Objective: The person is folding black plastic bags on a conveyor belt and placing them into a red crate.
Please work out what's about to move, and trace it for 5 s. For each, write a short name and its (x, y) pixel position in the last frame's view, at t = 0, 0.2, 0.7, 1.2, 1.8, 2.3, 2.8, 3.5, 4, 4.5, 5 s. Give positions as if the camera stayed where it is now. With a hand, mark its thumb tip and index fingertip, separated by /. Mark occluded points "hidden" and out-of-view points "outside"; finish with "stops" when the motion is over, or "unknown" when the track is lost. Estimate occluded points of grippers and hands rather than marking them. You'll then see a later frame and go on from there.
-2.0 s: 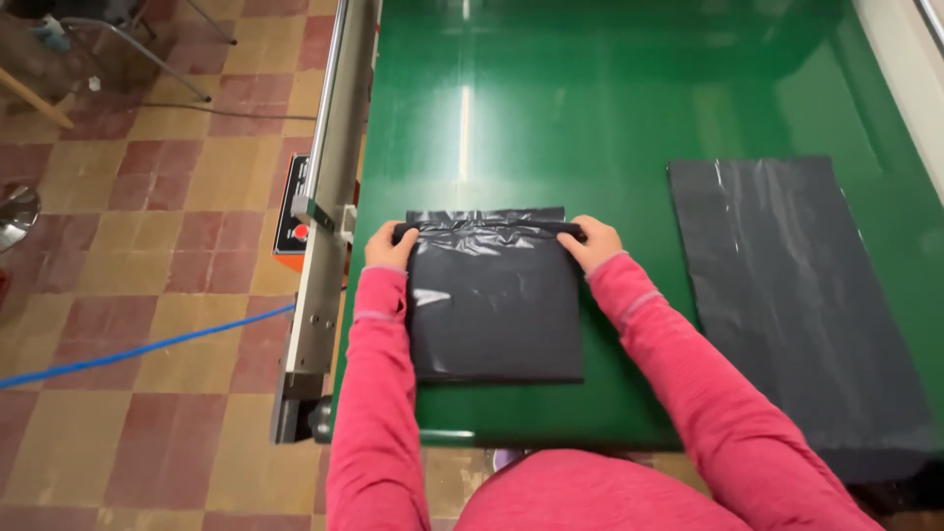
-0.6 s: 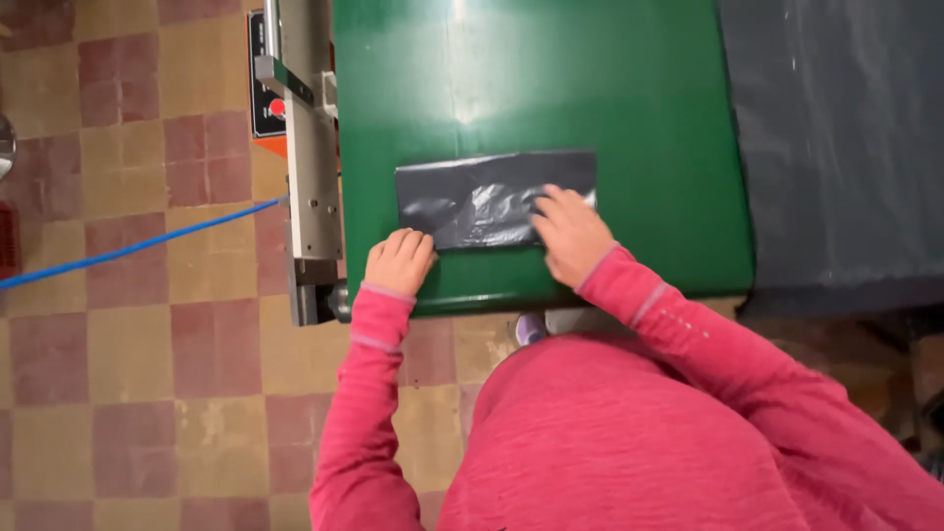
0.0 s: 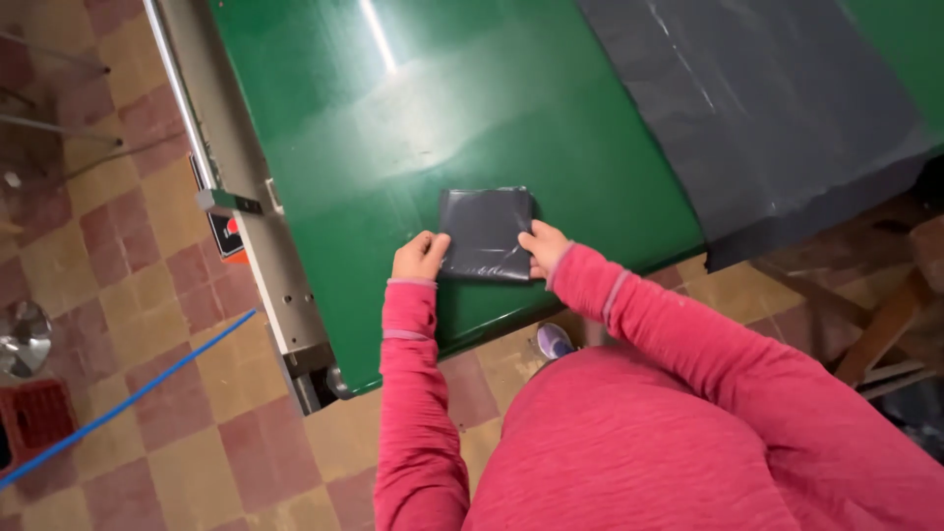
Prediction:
black plastic bag: (485, 235) (471, 243) (446, 258) (446, 258) (446, 258) (446, 258) (446, 258) (446, 258) (446, 258) hidden hidden
black plastic bag: (752, 103) (752, 103) (756, 77) outside outside outside outside (746, 31) (660, 111) (519, 177) (731, 205)
left hand: (437, 235)/(434, 249) (443, 245)/(425, 253) (702, 273)/(734, 251) (618, 42)/(617, 35) (564, 1)/(537, 6) (538, 16)/(582, 7) (664, 62)/(662, 39) (695, 49)/(668, 52) (623, 149)/(611, 139) (493, 177)/(464, 168) (623, 219)/(627, 197)
right hand: (517, 239)/(510, 233) (516, 247)/(509, 243) (740, 283)/(732, 251) (889, 45)/(922, 16) outside outside (766, 30)/outside (752, 98)/(737, 82) (660, 143)/(657, 111) (541, 196)/(551, 166) (676, 220)/(736, 143)

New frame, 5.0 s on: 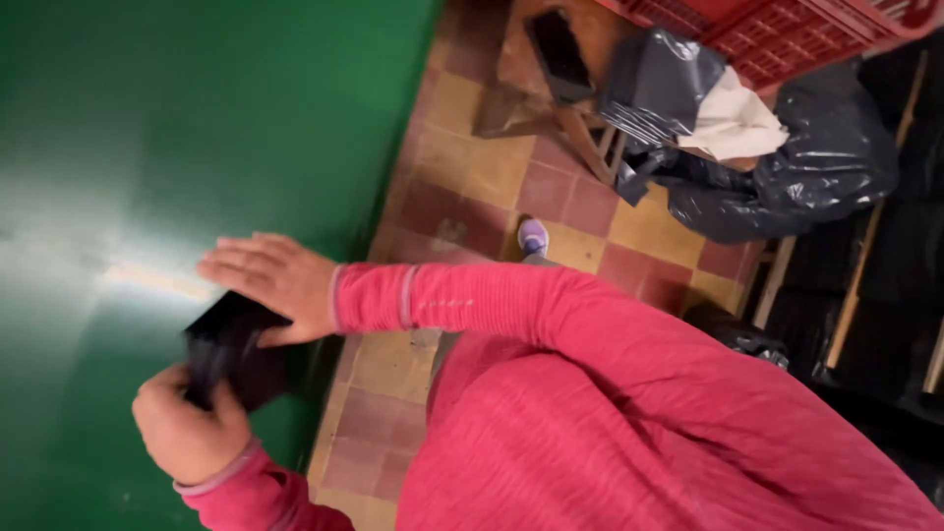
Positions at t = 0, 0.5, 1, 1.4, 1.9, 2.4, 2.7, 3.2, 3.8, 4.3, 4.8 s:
black plastic bag: (239, 354) (652, 137) (658, 128) (644, 119) (658, 118) stops
black plastic bag: hidden hidden hidden hidden hidden (31, 94) (31, 94) (287, 265) (250, 242) (245, 242) (281, 209)
left hand: (226, 376)/(198, 369) (631, 114)/(626, 90) (627, 107)/(620, 93) (635, 97)/(621, 75) (586, 151)/(555, 120) (408, 290)/(362, 280) (399, 296)/(356, 275) (429, 379)/(417, 370) (133, 317)/(122, 331) (145, 304)/(161, 274) (223, 316)/(187, 318)
right hand: (268, 331)/(216, 258) (678, 138)/(681, 120) (670, 141)/(678, 133) (646, 141)/(652, 128) (660, 126)/(680, 88) (418, 273)/(383, 236) (428, 246)/(387, 203) (496, 185)/(476, 184) (122, 171)/(99, 160) (131, 177)/(99, 168) (323, 168)/(308, 174)

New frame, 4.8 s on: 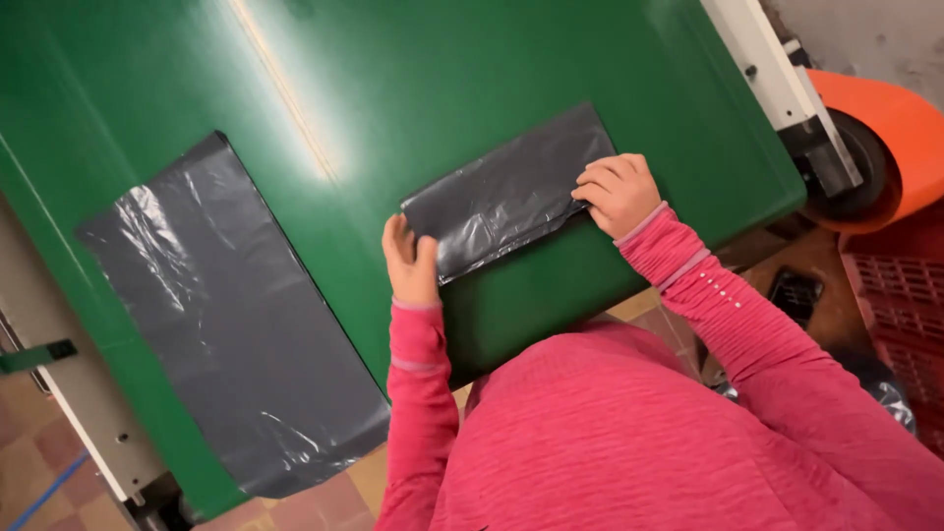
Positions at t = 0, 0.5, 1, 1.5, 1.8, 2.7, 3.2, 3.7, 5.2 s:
black plastic bag: (509, 192) (552, 211) (545, 220) (580, 204) stops
black plastic bag: (236, 324) (236, 324) (236, 324) (224, 394) (235, 392) (257, 286) (229, 301) (229, 344) (321, 327)
left hand: (431, 236)/(401, 214) (531, 275)/(527, 276) (491, 241)/(470, 244) outside outside (92, 285)/(84, 282) (122, 300)/(106, 288) (75, 401)/(102, 370) (260, 353)/(253, 358)
right hand: (590, 199)/(579, 194) (549, 296)/(523, 283) (577, 259)/(567, 241) outside outside (219, 221)/(217, 213) (205, 235)/(198, 225) (254, 387)/(236, 395) (345, 335)/(338, 335)

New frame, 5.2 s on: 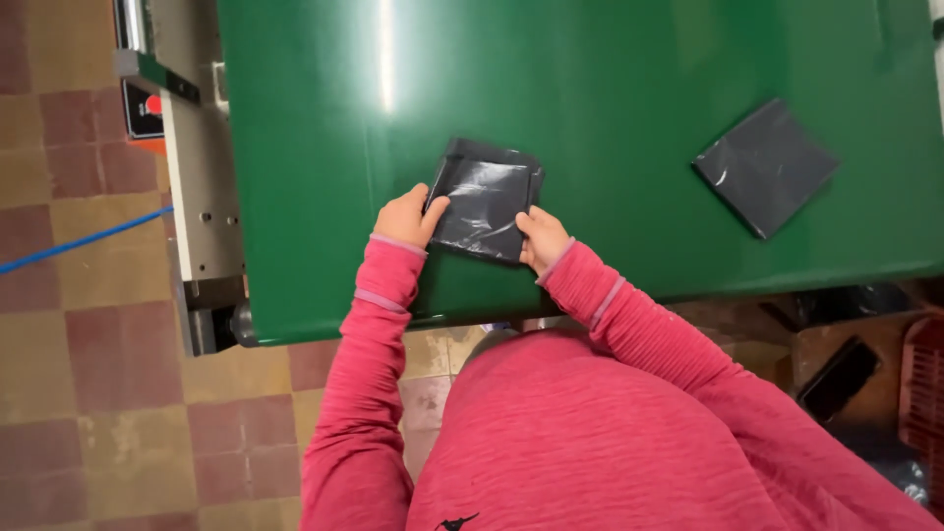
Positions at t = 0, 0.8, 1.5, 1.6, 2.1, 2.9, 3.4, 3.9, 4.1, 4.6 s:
black plastic bag: (485, 201) (757, 164) (756, 108) (749, 113) outside outside hidden hidden hidden hidden
black plastic bag: hidden hidden hidden hidden hidden outside outside (792, 186) (747, 167) (698, 139)
left hand: (444, 196)/(427, 202) (723, 143)/(701, 128) (732, 79)/(699, 69) (722, 87)/(692, 72) outside (792, 275)/(797, 236) (736, 310)/(754, 251) (791, 284)/(761, 281) (704, 114)/(680, 125) (632, 67)/(610, 54)
right hand: (519, 212)/(509, 210) (737, 170)/(786, 98) (768, 103)/(783, 78) (763, 106)/(781, 74) outside outside (796, 299)/(834, 232) outside (877, 94)/(887, 76) (749, 40)/(757, 15)

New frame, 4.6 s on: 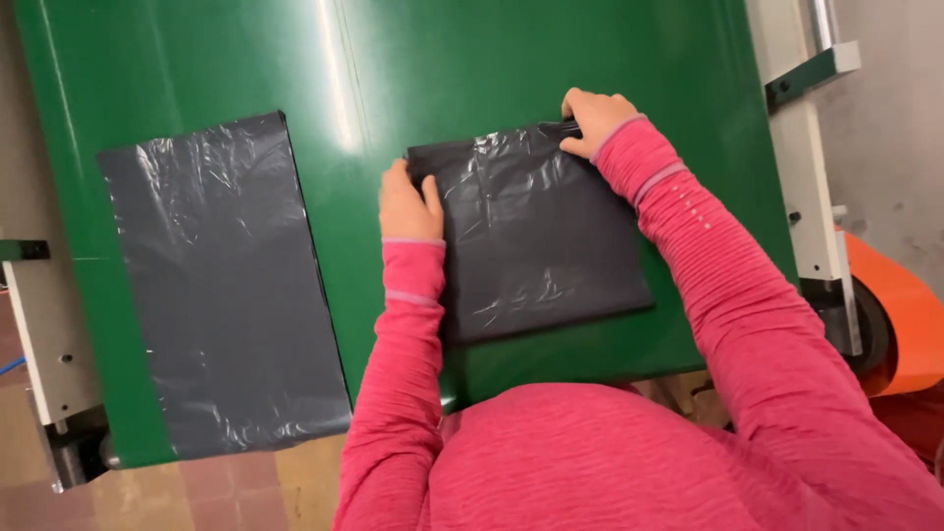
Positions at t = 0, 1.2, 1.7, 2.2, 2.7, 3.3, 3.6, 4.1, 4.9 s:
black plastic bag: (528, 233) (564, 232) (581, 253) (549, 271) (561, 289) stops
black plastic bag: (224, 288) (224, 288) (224, 288) (224, 288) (224, 288) (169, 314) (211, 319) (258, 269) (260, 270)
left hand: (433, 177)/(410, 164) (502, 292)/(487, 258) (526, 311)/(516, 310) (513, 255)/(493, 256) (308, 387)/(295, 387) (118, 494)/(123, 490) (35, 438)/(82, 419) (150, 259)/(129, 240) (110, 288)/(153, 255)
right hand: (563, 139)/(570, 113) (635, 265)/(629, 255) (557, 326)/(547, 301) (575, 302)/(565, 279) (422, 424)/(409, 411) (294, 428)/(262, 423) (330, 348)/(321, 335) (282, 176)/(294, 139) (328, 290)/(310, 288)

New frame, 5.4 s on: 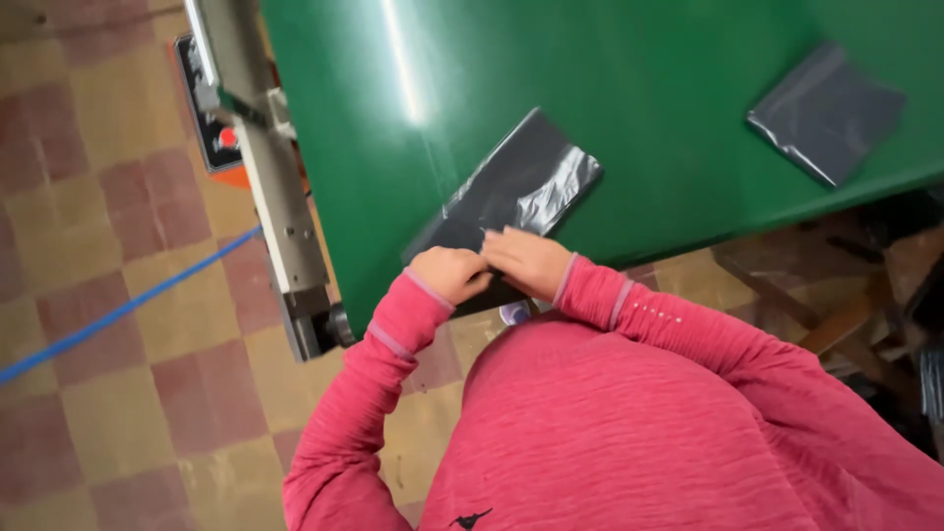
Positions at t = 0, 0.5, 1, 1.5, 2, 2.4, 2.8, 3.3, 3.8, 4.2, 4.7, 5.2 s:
black plastic bag: (509, 199) (517, 188) (567, 177) (831, 5) (760, 41) outside outside outside hidden hidden hidden hidden
black plastic bag: hidden hidden hidden hidden hidden hidden hidden outside outside (779, 54) (706, 111) (656, 114)
left hand: (475, 265)/(468, 263) (475, 178)/(461, 186) (544, 154)/(533, 142) outside (736, 23)/(702, 11) outside (812, 117)/(815, 98) (742, 174)/(743, 154) (799, 197)/(794, 135) (786, 233)/(796, 219) (659, 91)/(645, 87) (590, 55)/(572, 54)
right hand: (509, 268)/(487, 248) (547, 208)/(539, 194) (578, 203)/(574, 185) (858, 17)/outside (808, 51)/outside outside outside outside (889, 186)/(931, 111) (930, 203)/(918, 166) (862, 3)/outside outside

